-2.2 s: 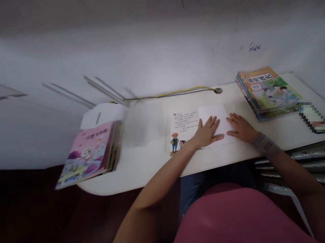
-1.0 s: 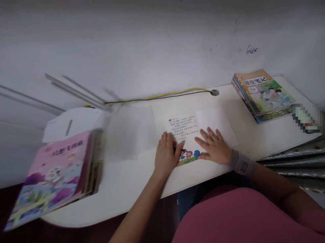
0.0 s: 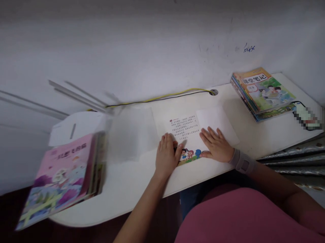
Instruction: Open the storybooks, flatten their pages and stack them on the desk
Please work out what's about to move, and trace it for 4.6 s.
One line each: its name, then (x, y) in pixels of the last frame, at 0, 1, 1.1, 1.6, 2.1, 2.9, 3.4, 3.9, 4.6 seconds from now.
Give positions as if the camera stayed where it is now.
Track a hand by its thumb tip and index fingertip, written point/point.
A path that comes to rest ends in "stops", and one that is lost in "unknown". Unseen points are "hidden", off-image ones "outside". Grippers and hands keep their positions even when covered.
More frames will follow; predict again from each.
yellow storybook with a house on the cover: (199, 134) (201, 134) (201, 134) (202, 133) (203, 133) (205, 133) (204, 133) (205, 133) (211, 127)
left hand: (182, 146)/(171, 134) (181, 145)/(173, 136) (181, 145)/(173, 136) (181, 145)/(173, 136) (182, 145)/(174, 136) (182, 145)/(174, 136) (182, 145)/(174, 137) (180, 146)/(178, 138) (183, 122)/(201, 127)
right hand: (200, 157)/(200, 135) (202, 155)/(203, 134) (203, 154)/(204, 134) (205, 149)/(204, 133) (207, 148)/(205, 133) (208, 148)/(206, 133) (209, 146)/(209, 132) (212, 155)/(209, 138) (211, 156)/(210, 135)

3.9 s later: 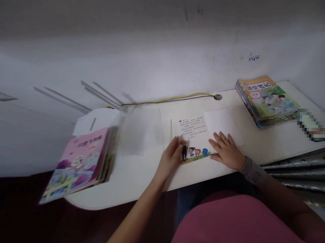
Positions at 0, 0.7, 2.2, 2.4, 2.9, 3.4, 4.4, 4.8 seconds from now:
yellow storybook with a house on the cover: (206, 135) (211, 129) (218, 129) (216, 129) (215, 130) (216, 131) stops
clear plastic book cover: (202, 130) (202, 130) (186, 135) stops
left hand: (181, 145)/(180, 138) (185, 123)/(202, 129) (189, 139)/(186, 129) (186, 140)/(184, 130) (194, 142)/(187, 132) (198, 143)/(187, 131) (199, 143)/(187, 131) (199, 144)/(190, 132)
right hand: (210, 157)/(209, 141) (209, 158)/(210, 137) (200, 135)/(194, 128) (195, 136)/(188, 131) (196, 120)/(196, 107) (200, 122)/(199, 115) (200, 124)/(199, 117) (199, 123)/(198, 118)

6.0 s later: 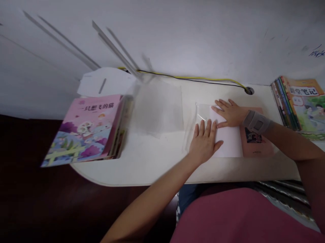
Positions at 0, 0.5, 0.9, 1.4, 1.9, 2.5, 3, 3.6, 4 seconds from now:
left hand: (222, 141)/(215, 122) (221, 141)/(214, 123) (221, 141)/(213, 123) (220, 141)/(213, 123) (219, 139)/(212, 121) (209, 136)/(202, 120) (213, 140)/(206, 123) (209, 147)/(201, 130) (209, 149)/(201, 131)
right hand: (216, 127)/(211, 107) (216, 126)/(208, 107) (216, 123)/(209, 107) (215, 125)/(209, 107) (223, 131)/(219, 116) (225, 138)/(228, 118) (221, 138)/(225, 119) (230, 139)/(232, 118) (224, 146)/(227, 122)

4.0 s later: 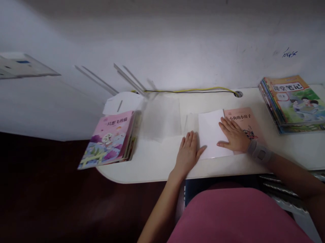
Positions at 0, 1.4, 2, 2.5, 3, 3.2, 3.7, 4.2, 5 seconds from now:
clear plastic book cover: (196, 133) (193, 133) (201, 135) (205, 135) (201, 136) (200, 136) (202, 136) (206, 136) (216, 132)
left hand: (204, 148)/(196, 133) (191, 145)/(188, 132) (203, 151)/(196, 137) (209, 154)/(201, 139) (214, 168)/(201, 145) (215, 169)/(200, 144) (197, 153)/(193, 139) (194, 144)/(189, 134) (200, 134)/(198, 127)
right hand: (217, 145)/(219, 123) (214, 140)/(218, 122) (217, 144)/(217, 135) (203, 156)/(200, 141) (196, 144)/(190, 128) (191, 128)/(188, 115) (196, 144)/(192, 132) (204, 167)/(201, 154) (217, 147)/(214, 136)

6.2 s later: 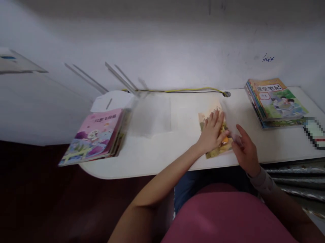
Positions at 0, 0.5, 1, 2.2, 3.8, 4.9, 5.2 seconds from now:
yellow storybook with a house on the cover: (216, 132) (218, 132) (218, 133) (217, 132) (272, 90) stops
clear plastic book cover: (216, 132) (218, 132) (218, 132) (217, 131) (273, 90) (271, 91) (271, 91)
left hand: (227, 131)/(222, 113) (236, 136)/(229, 120) (231, 142)/(225, 125) (203, 128)/(200, 121) (274, 94)/(278, 89) (142, 125)/(145, 127) (143, 122)/(144, 123)
right hand: (231, 142)/(233, 124) (237, 139)/(234, 128) (237, 139)/(234, 135) (234, 149)/(230, 137) (238, 141)/(237, 133) (238, 145)/(239, 135) (238, 144)/(238, 135)

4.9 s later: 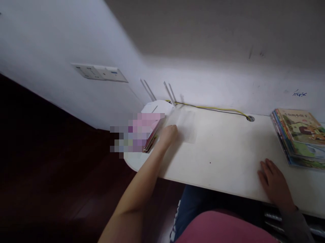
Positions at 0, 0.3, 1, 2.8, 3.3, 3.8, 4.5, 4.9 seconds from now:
clear plastic book cover: (181, 126) (181, 126) (228, 121) (226, 142) stops
pink storybook with a cat on the cover: (140, 132) (140, 132) (140, 132) (140, 131) (212, 129) (243, 136) (223, 128) (214, 138)
left hand: (174, 131)/(176, 133) (176, 129)/(176, 130) (212, 130)/(210, 125) (128, 131)/(116, 139) (197, 140)/(194, 137) (231, 149)/(228, 139) (205, 149)/(206, 140) (199, 149)/(207, 142)
right hand: (259, 174)/(261, 164) (259, 173)/(260, 163) (256, 156)/(264, 139) (250, 170)/(250, 160) (224, 182)/(234, 152) (246, 146)/(245, 139) (219, 146)/(223, 128) (200, 152)/(200, 140)

